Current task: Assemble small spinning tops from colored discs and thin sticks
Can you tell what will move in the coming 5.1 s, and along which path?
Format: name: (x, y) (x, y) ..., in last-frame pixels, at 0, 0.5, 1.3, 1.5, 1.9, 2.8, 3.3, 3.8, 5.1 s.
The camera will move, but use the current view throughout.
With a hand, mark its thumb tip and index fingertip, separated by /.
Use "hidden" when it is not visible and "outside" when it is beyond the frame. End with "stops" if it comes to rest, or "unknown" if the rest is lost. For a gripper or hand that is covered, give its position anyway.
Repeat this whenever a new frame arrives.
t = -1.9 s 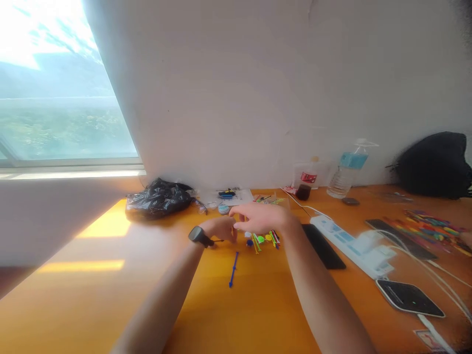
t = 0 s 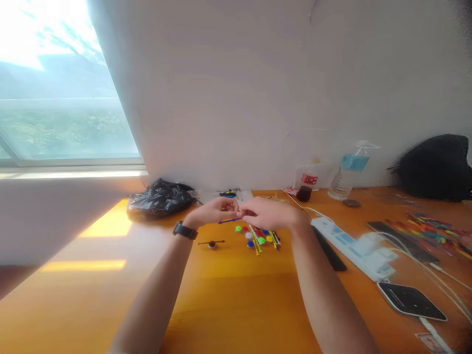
blue stick: (229, 220) (228, 216) hidden hidden hidden hidden hidden (252, 257) (243, 267)
left hand: (242, 218)/(237, 218) (238, 207)/(239, 207) (247, 213)/(249, 214) (248, 215)/(250, 214) (249, 215)/(252, 213) (246, 219)/(248, 212) (249, 229)/(249, 228) (248, 223)/(245, 226) (246, 217)/(247, 213)
right hand: (246, 222)/(247, 225) (245, 217)/(249, 222) (249, 210)/(253, 214) (248, 210)/(253, 215) (249, 210)/(253, 216) (249, 214)/(251, 219) (248, 223)/(247, 226) (251, 219)/(250, 222) (247, 258)/(248, 266)

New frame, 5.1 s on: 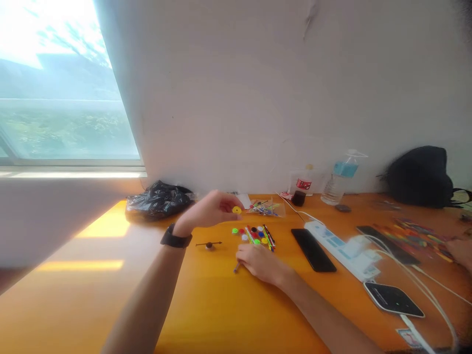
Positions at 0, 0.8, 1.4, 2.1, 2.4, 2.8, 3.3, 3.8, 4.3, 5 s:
blue stick: (238, 266) (237, 247) stops
yellow disc: (237, 210) (229, 254) (230, 254) (229, 253) (229, 252) (229, 246) stops
yellow stick: (251, 241) (251, 241) (250, 239) (249, 236) (248, 231) (237, 232) (231, 244) stops
left hand: (242, 218)/(243, 214) (234, 258)/(230, 258) (235, 259)/(234, 258) (236, 257)/(236, 253) (237, 256)/(236, 251) (236, 251)/(234, 246) (236, 249)/(236, 245) (237, 247)/(238, 251) (237, 247)/(236, 248) (235, 248)/(233, 248)
right hand: (243, 258)/(244, 265) (249, 230)/(251, 233) (252, 240)/(251, 244) (250, 232)/(250, 235) (248, 225)/(250, 227) (237, 235)/(240, 231) (232, 246)/(229, 247) (232, 245)/(231, 246) stops

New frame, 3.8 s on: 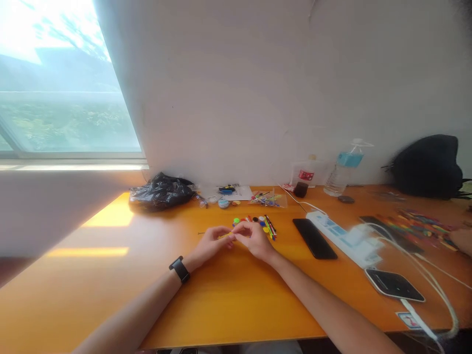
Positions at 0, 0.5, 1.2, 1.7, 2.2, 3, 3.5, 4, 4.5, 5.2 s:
yellow disc: (230, 235) (231, 233) (229, 233) (216, 219) (215, 224) (215, 231) (223, 234) hidden hidden hidden
yellow stick: (231, 233) (232, 232) (230, 232) (219, 215) (217, 225) (219, 231) (210, 230) stops
blue disc: (252, 241) (252, 241) (252, 241) (252, 241) (252, 241) (252, 241) (248, 243) (239, 234) (234, 239) (230, 234)
black spinning top: (209, 232) (209, 232) (209, 232) (209, 232) hidden hidden (219, 239) hidden hidden hidden
left hand: (239, 235)/(239, 239) (238, 235)/(238, 237) (236, 236)/(235, 237) (218, 219)/(217, 217) (216, 223)/(217, 229) (225, 231)/(224, 233) (231, 235)/(233, 234) (239, 240)/(240, 233) (238, 242)/(240, 239) (236, 237)/(237, 233)
right hand: (233, 234)/(233, 235) (234, 232)/(233, 231) (234, 233)/(232, 232) (240, 234)/(234, 231) (239, 236)/(239, 240) (252, 219)/(251, 223) (249, 246)/(249, 244) (238, 245)/(238, 241) (241, 225)/(239, 225) (238, 228)/(233, 230)

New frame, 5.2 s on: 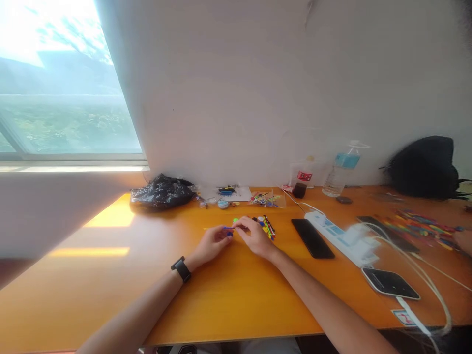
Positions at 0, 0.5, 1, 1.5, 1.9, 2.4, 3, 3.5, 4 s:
blue stick: (230, 229) (229, 235) (231, 237) (230, 237) (232, 237) (231, 237) (232, 243) (226, 240) (216, 236)
blue disc: (229, 233) (229, 235) (229, 237) (229, 237) (230, 237) (229, 237) (227, 242) (222, 242) (216, 237)
left hand: (235, 237)/(237, 232) (237, 239)/(237, 237) (237, 240)/(237, 241) (237, 239)/(238, 240) (236, 239)/(237, 238) (236, 240)/(235, 240) (235, 246)/(233, 246) (231, 239)/(233, 240) (220, 233)/(225, 232)
right hand: (237, 228)/(232, 230) (232, 236)/(233, 235) (233, 240)/(235, 236) (233, 237)/(235, 235) (233, 236)/(235, 235) (232, 238)/(235, 236) (253, 221)/(254, 226) (252, 227)/(252, 231) (253, 219)/(252, 221)

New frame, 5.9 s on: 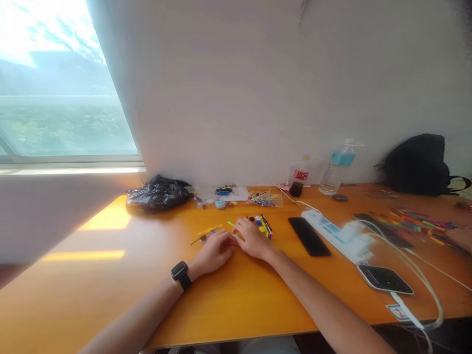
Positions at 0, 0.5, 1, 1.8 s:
right hand: (236, 234)/(235, 236) (235, 230)/(236, 232) (233, 232)/(227, 235) (235, 230)/(227, 229)

